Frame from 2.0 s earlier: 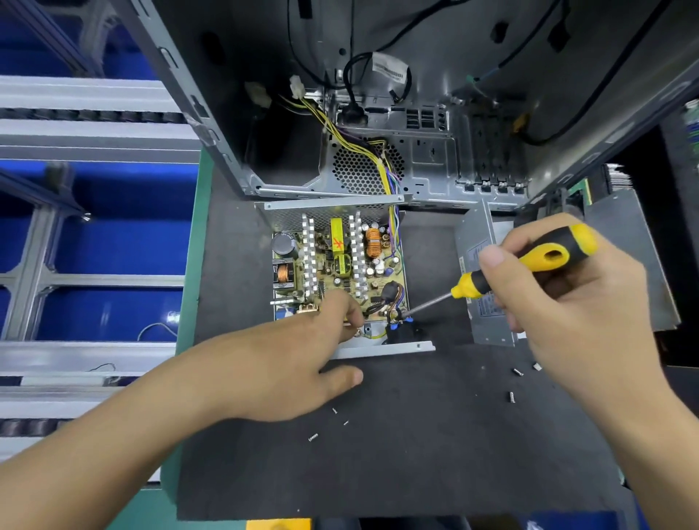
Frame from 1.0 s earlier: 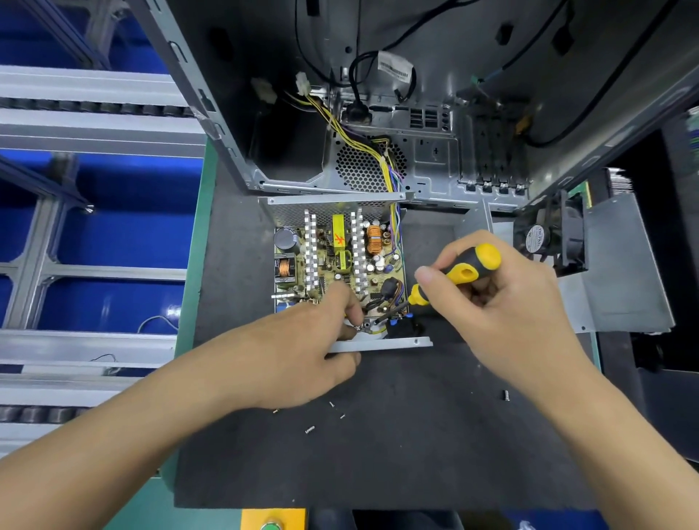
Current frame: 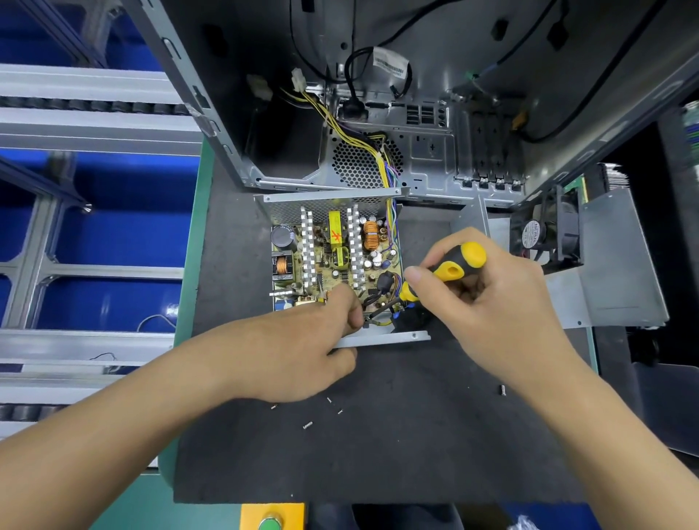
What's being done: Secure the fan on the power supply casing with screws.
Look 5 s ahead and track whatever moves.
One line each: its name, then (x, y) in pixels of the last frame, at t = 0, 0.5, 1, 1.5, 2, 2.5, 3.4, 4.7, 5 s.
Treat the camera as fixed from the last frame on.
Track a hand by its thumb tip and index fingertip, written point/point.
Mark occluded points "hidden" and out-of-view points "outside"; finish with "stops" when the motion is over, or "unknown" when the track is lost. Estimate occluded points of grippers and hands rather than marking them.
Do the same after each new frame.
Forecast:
yellow and black screwdriver: (415, 287) (413, 288) (413, 290) (408, 293) (393, 296) (378, 305) (387, 301) (382, 300) (397, 315)
left hand: (358, 351)/(355, 330) (357, 349)/(354, 331) (358, 350)/(355, 333) (358, 352)/(355, 334) (357, 349)/(351, 338) (355, 347)/(351, 329) (259, 301)/(252, 314) (228, 284)/(228, 322) (229, 285)/(229, 322)
right hand: (406, 271)/(428, 277) (404, 274)/(424, 279) (404, 275)/(426, 281) (382, 298)/(408, 290) (369, 309)/(398, 288) (389, 295)/(375, 283) (402, 291)/(382, 282) (395, 304)/(404, 298) (373, 305)/(418, 312)

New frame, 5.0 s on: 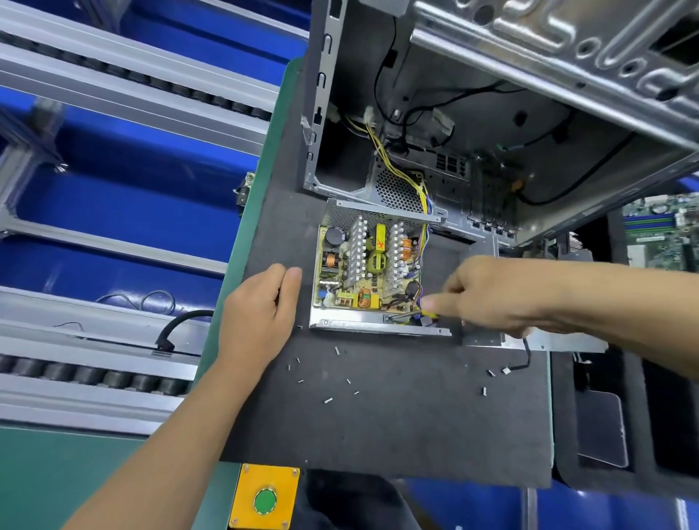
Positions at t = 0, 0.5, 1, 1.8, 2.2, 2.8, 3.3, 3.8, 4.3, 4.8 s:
yellow and black screwdriver: (430, 314) (429, 307) (441, 322) (577, 333) (590, 359) (599, 386) (604, 397) (580, 386) (576, 385) (599, 411)
left hand: (290, 268)/(276, 301) (293, 269)/(277, 302) (294, 271)/(282, 300) (402, 336)/(415, 302) (392, 339)/(400, 313) (396, 337)/(411, 316) (399, 333)/(423, 303) (400, 332)/(412, 320) (397, 331)/(414, 319) (414, 348)/(405, 328)
right hand: (417, 302)/(444, 315) (419, 292)/(448, 307) (414, 281)/(458, 306) (455, 315)/(439, 321) (447, 318)/(455, 333) (450, 320)/(470, 337) (450, 319)/(473, 342) (450, 321)/(463, 334) (452, 318)/(460, 335) (448, 322)/(470, 347)

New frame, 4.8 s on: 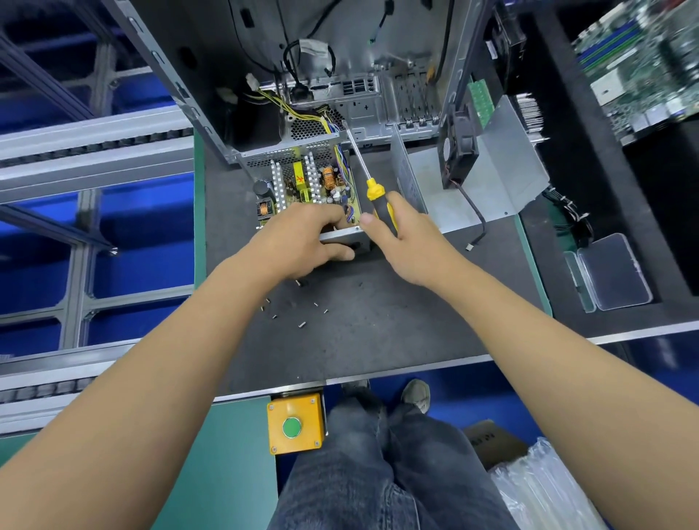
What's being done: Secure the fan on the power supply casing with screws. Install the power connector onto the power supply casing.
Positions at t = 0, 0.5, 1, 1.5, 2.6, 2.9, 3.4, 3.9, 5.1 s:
yellow and black screwdriver: (374, 188) (458, 276) (427, 279) (421, 262) stops
open power supply unit: (304, 197) (307, 201) (306, 202) (305, 204) (310, 214) (311, 211) (308, 207) (301, 189) (297, 192)
black power connector: hidden hidden hidden hidden (347, 209) (351, 205) (348, 196) (340, 177) (336, 173)
small silver screw: (316, 304) (316, 304) (316, 304) (316, 304) (375, 205) (367, 204) (363, 199) (357, 179) (354, 171)
left hand: (355, 253)/(337, 237) (354, 242)/(356, 223) (350, 241)/(356, 229) (349, 245)/(358, 226) (353, 191)/(350, 209) (360, 188)/(353, 208) (355, 180)/(352, 196) (343, 160)/(343, 177) (339, 163)/(338, 176)
right hand: (362, 214)/(388, 227) (456, 285)/(465, 309) (409, 286)/(428, 273) (327, 309)/(330, 305) (380, 206)/(379, 198) (372, 204)/(370, 196) (371, 197)/(370, 194) (371, 174)/(367, 168) (356, 163)/(360, 172)

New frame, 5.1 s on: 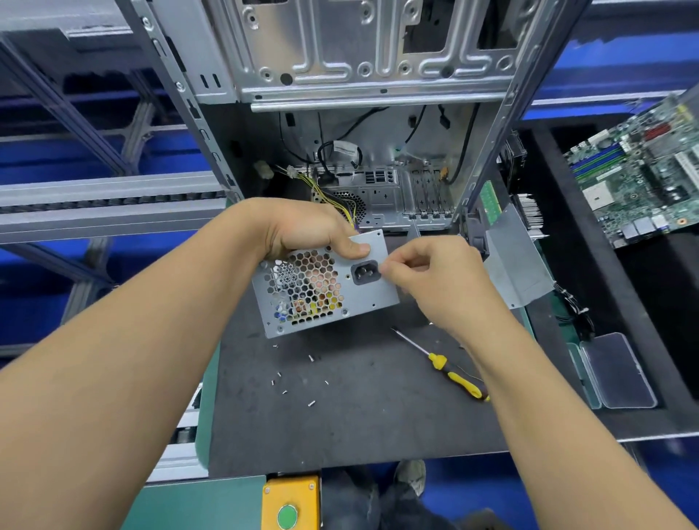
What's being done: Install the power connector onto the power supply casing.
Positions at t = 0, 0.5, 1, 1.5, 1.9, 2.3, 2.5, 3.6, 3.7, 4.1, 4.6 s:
left hand: (366, 258)/(366, 273) (376, 273)/(368, 278) (382, 268)/(368, 276) (376, 260)/(366, 275) (376, 249)/(366, 273) (379, 252)/(375, 272) (374, 254)/(367, 270) (376, 246)/(358, 265) (376, 246)/(359, 265) (371, 243)/(365, 262) (374, 239)/(358, 265)
right hand: (382, 261)/(387, 272) (379, 266)/(386, 270) (386, 267)/(377, 263) (382, 265)/(374, 261) (381, 260)/(368, 258) (380, 262)/(372, 262) (381, 258)/(372, 259) (382, 258)/(380, 258) (382, 258)/(380, 258) (380, 257)/(379, 252) (434, 269)/(421, 277)

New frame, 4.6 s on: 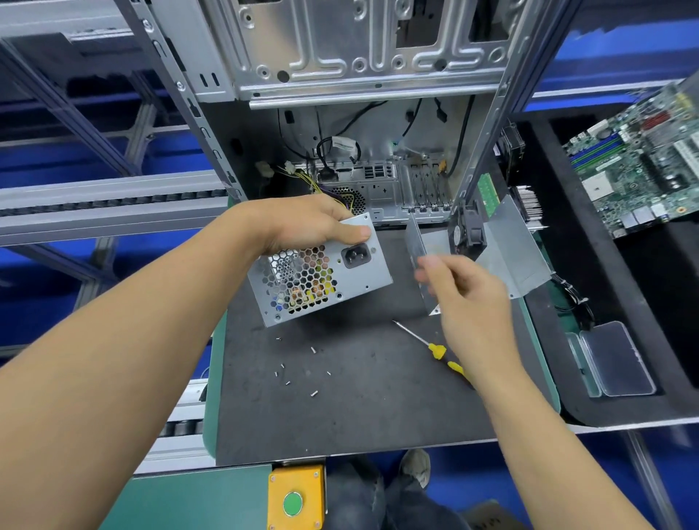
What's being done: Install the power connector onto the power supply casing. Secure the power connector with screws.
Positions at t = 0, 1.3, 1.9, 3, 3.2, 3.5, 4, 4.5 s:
yellow and black screwdriver: (440, 353) (435, 264) (437, 266) (392, 224) (390, 221) (395, 203) (391, 210) (386, 209)
left hand: (371, 232)/(357, 257) (374, 243)/(354, 258) (372, 246)/(350, 258) (385, 226)/(339, 245) (383, 226)/(343, 246) (380, 220)/(359, 247) (380, 223)/(347, 246) (384, 226)/(369, 243)
right hand: (430, 259)/(418, 268) (470, 261)/(472, 250) (461, 260)/(470, 256) (381, 192)/(408, 180) (394, 192)/(392, 183) (402, 184)/(406, 178) (366, 181)/(395, 184) (376, 183)/(388, 166)

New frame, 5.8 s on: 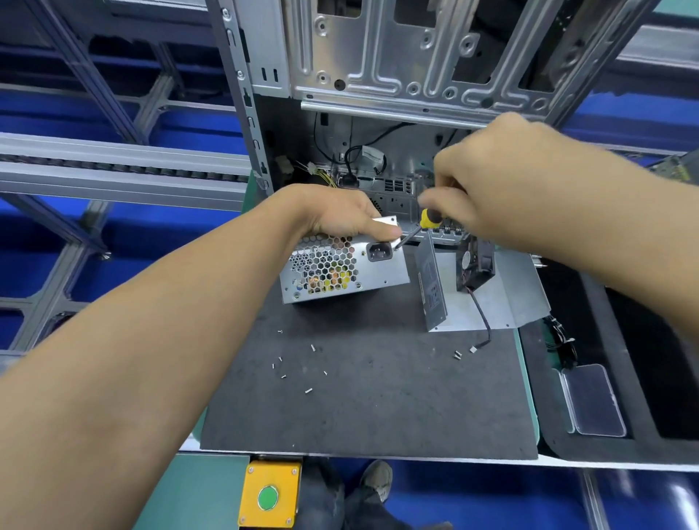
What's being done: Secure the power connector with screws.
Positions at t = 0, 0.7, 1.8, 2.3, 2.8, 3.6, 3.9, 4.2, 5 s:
yellow and black screwdriver: (430, 219) (427, 216) (431, 216) (426, 217) (430, 224) (427, 220) (425, 215) (435, 211) (464, 160)
left hand: (404, 234)/(368, 253) (402, 234)/(362, 249) (404, 232)/(382, 256) (406, 232)/(382, 256) (407, 236)/(370, 252) (408, 235)/(378, 257) (409, 236)/(362, 242) (383, 289)/(376, 215) (374, 303)/(365, 198)
right hand: (427, 192)/(458, 197) (437, 206)/(429, 199) (432, 214)/(440, 194) (433, 203)/(435, 195) (423, 190)/(454, 203) (426, 218)/(441, 210) (418, 218)/(436, 206) (423, 216)/(453, 211) (474, 165)/(473, 160)

